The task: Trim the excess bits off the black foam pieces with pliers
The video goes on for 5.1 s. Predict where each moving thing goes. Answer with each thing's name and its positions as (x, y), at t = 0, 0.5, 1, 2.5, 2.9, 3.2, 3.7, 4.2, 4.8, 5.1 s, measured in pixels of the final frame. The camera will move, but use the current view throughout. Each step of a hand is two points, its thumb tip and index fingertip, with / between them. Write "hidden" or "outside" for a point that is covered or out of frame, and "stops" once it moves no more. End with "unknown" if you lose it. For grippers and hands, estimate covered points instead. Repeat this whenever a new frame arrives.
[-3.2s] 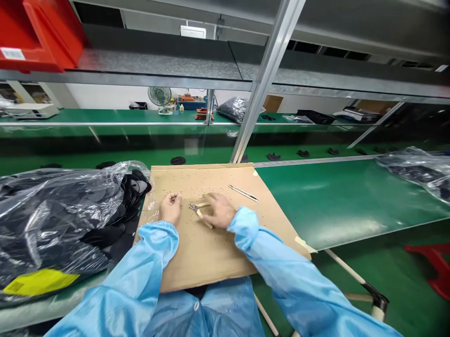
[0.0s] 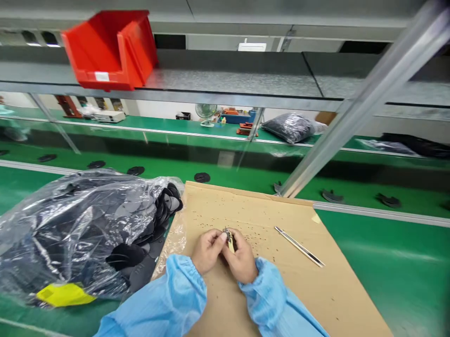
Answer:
cream-handled cutting pliers: (229, 240) (251, 181) hidden hidden (270, 177) (269, 177) (244, 243) (238, 243) (233, 240) (234, 240)
curved black foam piece: hidden hidden hidden hidden (262, 177) (260, 170) (217, 227) (208, 224) (211, 228) (211, 227)
left hand: (225, 233)/(226, 242) (229, 237)/(226, 249) (233, 242)/(229, 253) (233, 245)/(233, 250) (233, 244)/(232, 250) (232, 243)/(232, 248) (218, 223)/(214, 224) (209, 222)/(213, 224) (214, 229)/(216, 228) (214, 229)/(216, 228)
right hand: (224, 239)/(224, 232) (254, 188)/(256, 181) (253, 187)/(257, 186) unknown

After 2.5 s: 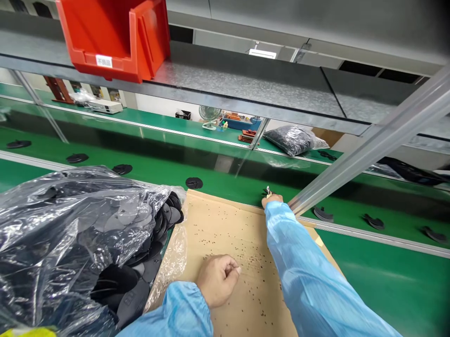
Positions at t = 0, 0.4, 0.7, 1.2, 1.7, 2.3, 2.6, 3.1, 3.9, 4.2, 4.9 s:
cream-handled cutting pliers: hidden (273, 191) (276, 193) (253, 271) (243, 268) (238, 263) (239, 263) (238, 264) (245, 263) (237, 267) (226, 275)
curved black foam piece: hidden (265, 190) (267, 184) (222, 249) (210, 242) (213, 247) (213, 246) (213, 247) (220, 246) (215, 255) (214, 263)
left hand: (238, 270)/(237, 275) (237, 268)/(236, 274) (236, 267)/(235, 272) (223, 245)/(217, 243) (212, 240)/(216, 242) (217, 249)/(219, 248) (216, 249)/(219, 248) (219, 250)/(218, 247) (221, 247)/(216, 240) (220, 245)/(214, 240) (224, 250)/(221, 248)

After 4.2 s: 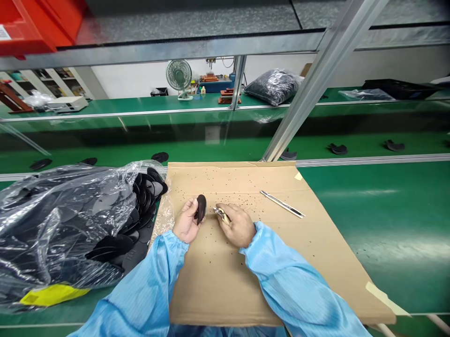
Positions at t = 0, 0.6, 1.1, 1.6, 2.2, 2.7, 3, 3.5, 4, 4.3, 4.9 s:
cream-handled cutting pliers: (221, 213) (214, 222) (216, 222) (236, 203) (170, 183) (173, 177) (232, 177) (227, 205) (226, 205) stops
curved black foam piece: (200, 209) (199, 214) (203, 216) (208, 204) (198, 211) (200, 210) (196, 199) (196, 202) (200, 208) stops
flat oval black foam piece: hidden hidden hidden hidden hidden (165, 184) (212, 181) (211, 205) (209, 204) stops
left hand: (201, 200)/(198, 198) (204, 202)/(204, 202) (203, 201)/(204, 202) (202, 200)/(199, 199) (205, 202)/(205, 195) (205, 198)/(210, 195) (200, 196)/(202, 195) (205, 202)/(205, 195) (210, 207)/(210, 199) (210, 211)/(210, 204) (212, 212)/(212, 207)
right hand: (221, 215)/(216, 208) (216, 225)/(209, 215) (224, 226)/(215, 220) (230, 207)/(228, 197) (169, 187)/(169, 184) (171, 183)/(168, 179) (214, 183)/(216, 174) (216, 204)/(216, 200) (214, 205)/(216, 203) (211, 208)/(214, 211) (210, 209)/(215, 210)

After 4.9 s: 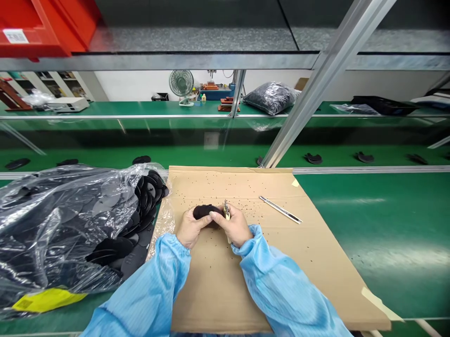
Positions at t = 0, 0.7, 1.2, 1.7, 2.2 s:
cream-handled cutting pliers: (227, 213) (222, 220) (217, 224) (233, 207) (243, 204)
curved black foam piece: (202, 214) (206, 216) (205, 215) (185, 167) hidden
flat oval black foam piece: (210, 211) (206, 209) (207, 209) (186, 164) hidden
left hand: (214, 216)/(213, 211) (206, 207)/(207, 204) (207, 208)/(208, 204) (185, 167)/(184, 158) (222, 168)/(221, 162)
right hand: (211, 213)/(216, 214) (212, 215)/(209, 212) (212, 218)/(205, 216) (225, 203)/(223, 205) (237, 197)/(233, 199)

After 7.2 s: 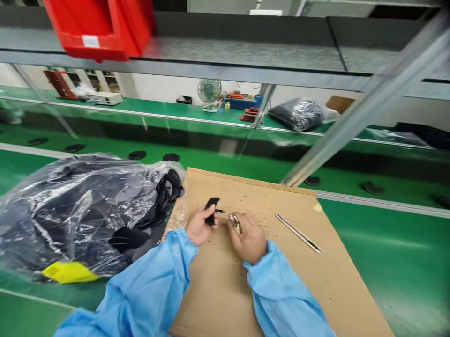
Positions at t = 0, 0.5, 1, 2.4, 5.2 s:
cream-handled cutting pliers: (236, 223) (232, 223) (232, 223) (222, 232) (227, 199)
curved black foam piece: (210, 210) (212, 211) (212, 210) (211, 220) (209, 210)
right hand: (232, 221)/(230, 218) (233, 223)/(229, 219) (236, 227)/(229, 220) (222, 234)/(218, 227) (214, 203)/(212, 191)

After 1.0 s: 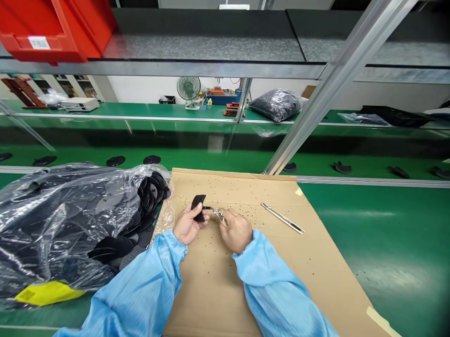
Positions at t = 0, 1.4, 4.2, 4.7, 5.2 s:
cream-handled cutting pliers: (220, 217) (211, 226) (209, 194) (219, 210) (221, 217)
curved black foam piece: (198, 207) (199, 217) (196, 207) (197, 210) (198, 214)
flat oval black foam piece: hidden hidden (190, 185) (208, 216) (208, 214)
right hand: (224, 220)/(217, 214) (211, 228)/(207, 223) (196, 199)/(195, 188) (205, 215)/(212, 205) (212, 218)/(216, 215)

